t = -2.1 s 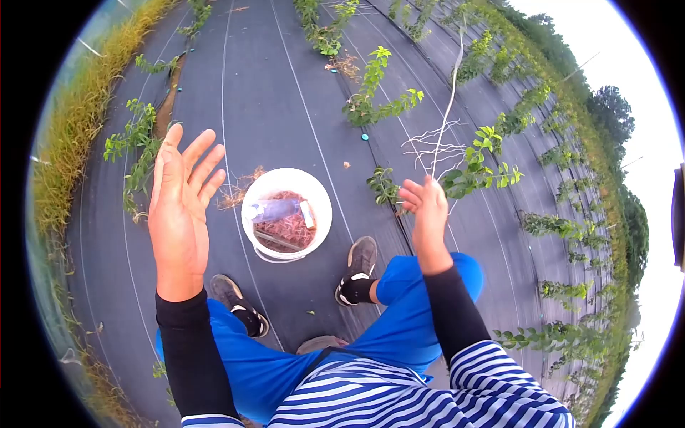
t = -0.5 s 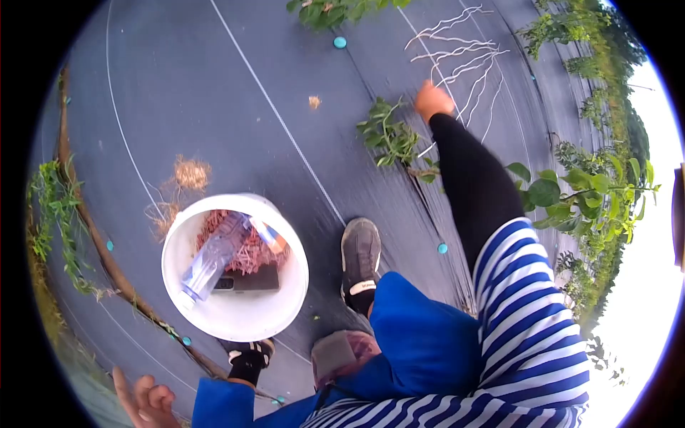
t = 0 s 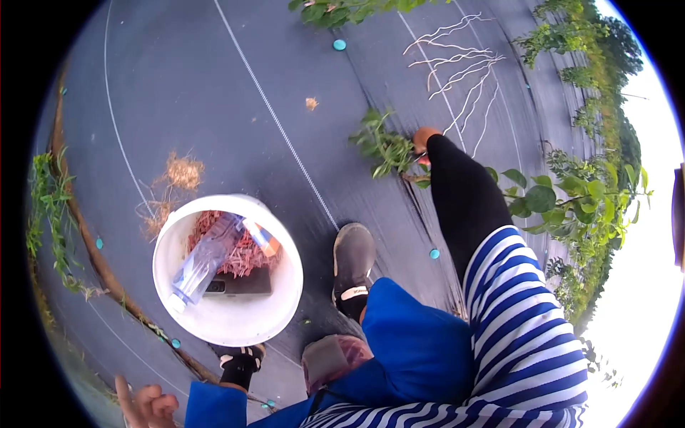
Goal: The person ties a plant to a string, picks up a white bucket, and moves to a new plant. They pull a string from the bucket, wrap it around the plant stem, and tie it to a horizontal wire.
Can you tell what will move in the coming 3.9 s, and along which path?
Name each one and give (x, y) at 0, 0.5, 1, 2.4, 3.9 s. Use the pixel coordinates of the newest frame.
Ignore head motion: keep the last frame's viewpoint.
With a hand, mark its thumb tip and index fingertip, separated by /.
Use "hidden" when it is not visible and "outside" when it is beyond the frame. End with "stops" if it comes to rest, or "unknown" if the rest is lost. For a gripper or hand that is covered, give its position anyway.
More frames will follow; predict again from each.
left hand: (150, 426)/(120, 377) outside/(122, 374) outside outside (204, 423)/(174, 391)
right hand: (417, 155)/(418, 150) (447, 110)/(452, 114) (400, 94)/(406, 62) outside/(348, 420) unknown

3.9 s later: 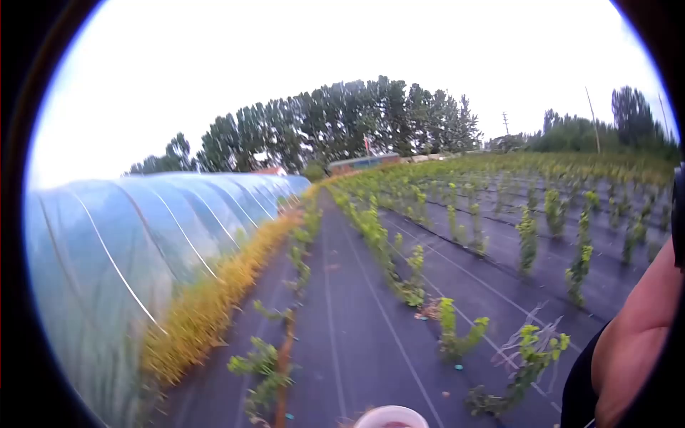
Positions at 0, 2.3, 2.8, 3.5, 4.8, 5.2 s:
white plastic bucket: (391, 419) (391, 419) (391, 419) (391, 419) (369, 354) (371, 359)

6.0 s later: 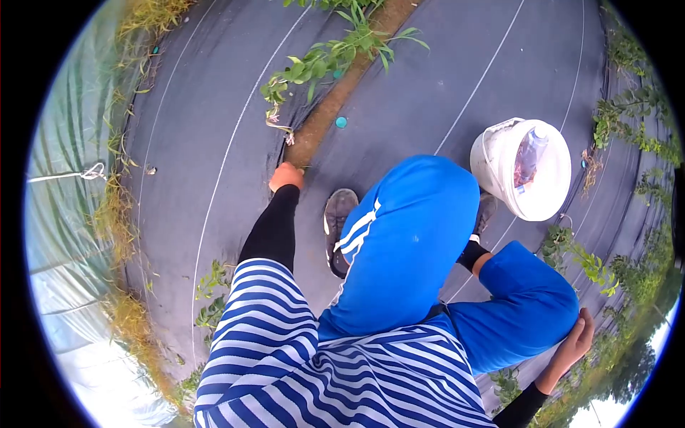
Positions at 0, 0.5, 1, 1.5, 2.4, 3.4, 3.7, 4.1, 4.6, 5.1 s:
small green grass weed: hidden hidden hidden hidden hidden hidden hidden (272, 184) (265, 188) (161, 175)
left hand: (300, 168)/(289, 171) (292, 167)/(289, 169) (296, 169)/(291, 169) (293, 167)/(289, 168) (294, 157)/(290, 159) (289, 194)/(277, 194) (286, 192)/(278, 194) (281, 185)/(273, 186) (269, 190)/(264, 195) (168, 188)/(163, 199)
right hand: (583, 320)/(585, 310) (590, 304)/(587, 292) (588, 308)/(584, 296) (586, 310)/(584, 297) (588, 306)/(585, 293) stops

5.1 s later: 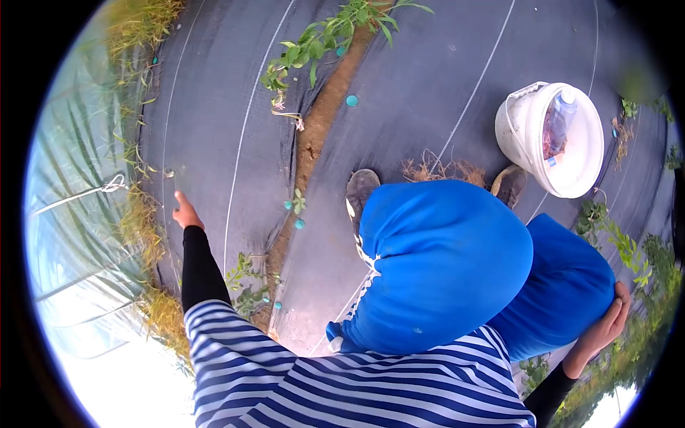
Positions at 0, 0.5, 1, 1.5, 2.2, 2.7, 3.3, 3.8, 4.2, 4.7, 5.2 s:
small green grass weed: (180, 177) hidden hidden hidden (172, 145) stops
left hand: (185, 190)/(182, 200) (296, 129)/(309, 125) (300, 130)/(302, 127) (263, 203)/(262, 184) (216, 246)/(219, 241) (248, 134)/(253, 132) (280, 92)/(279, 76) (260, 92)/(263, 91) (261, 103)/(262, 102) (262, 99)/(264, 94) (265, 105)/(270, 105)
right hand: (620, 300)/(618, 284) (619, 300)/(616, 286) (618, 295)/(617, 283) (617, 268)/(623, 257) (395, 232)/(380, 208) (308, 99)/(297, 100) (291, 41)/(288, 50) (286, 57)/(293, 59) (256, 70)/(258, 70) (269, 65)/(272, 61) (276, 67)/(286, 66)

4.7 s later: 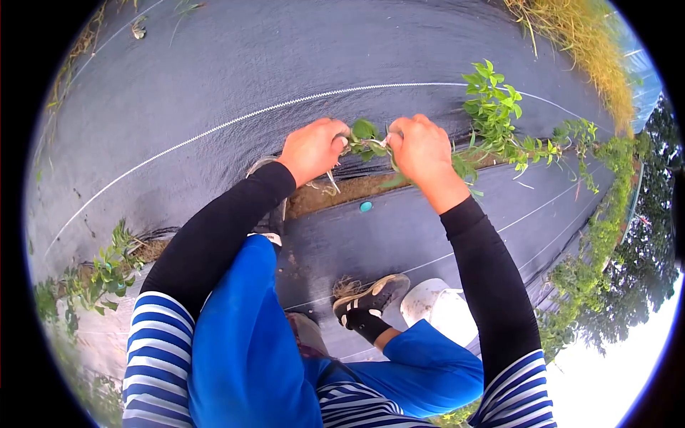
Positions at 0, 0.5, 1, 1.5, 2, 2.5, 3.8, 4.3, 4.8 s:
bent white wire: (359, 143) (359, 143) (348, 154) stops
pale pink twist tie: (382, 142) (382, 142) (386, 137) (384, 143) (386, 142) (397, 103) hidden hidden (346, 227)
pale pink twist tie: (336, 156) (336, 156) hidden hidden hidden hidden hidden hidden (313, 203)
left hand: (341, 141)/(343, 134) (326, 137)/(324, 137) (338, 166)/(341, 168) (330, 165)/(343, 163) (333, 164)/(341, 166) (327, 170)/(330, 173) (345, 141)/(344, 146) (342, 130)/(342, 138) (321, 178)/(336, 192)
right hand: (394, 136)/(397, 133) (386, 134)/(386, 138) (389, 128)/(386, 133) (385, 135)/(381, 142) (384, 134)/(384, 139) (404, 101)/(400, 103) (368, 148)/(367, 145) (373, 152)/(374, 153) (354, 228)/(356, 214)

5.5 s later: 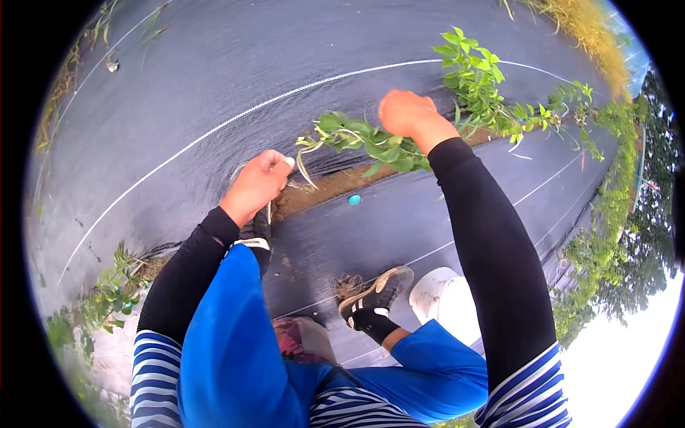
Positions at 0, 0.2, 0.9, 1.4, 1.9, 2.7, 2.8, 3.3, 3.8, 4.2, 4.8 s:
bent white wire: (319, 143) (323, 142) (326, 175) (326, 154) (326, 158) (288, 150) (288, 150) (287, 150) (268, 145) (250, 164) (319, 210)
left hand: (294, 160)/(291, 172) (302, 157)/(297, 173) (307, 159)/(304, 173) (302, 155)/(308, 167) (299, 159)/(304, 167) (278, 155)/(285, 167) (279, 153)/(284, 166) (281, 156)/(268, 163) (263, 159)/(254, 170) (249, 177)/(250, 181) (288, 190)/(291, 176)
right hand: (392, 115)/(391, 113) (382, 120)/(388, 121) (377, 184)/(383, 176) (346, 204)/(345, 187) (341, 197)/(335, 191) (330, 158)/(323, 156) (328, 154)/(321, 151) (327, 157)/(333, 154) (336, 168)/(340, 152) (308, 169)/(302, 149) (357, 205)/(364, 200)

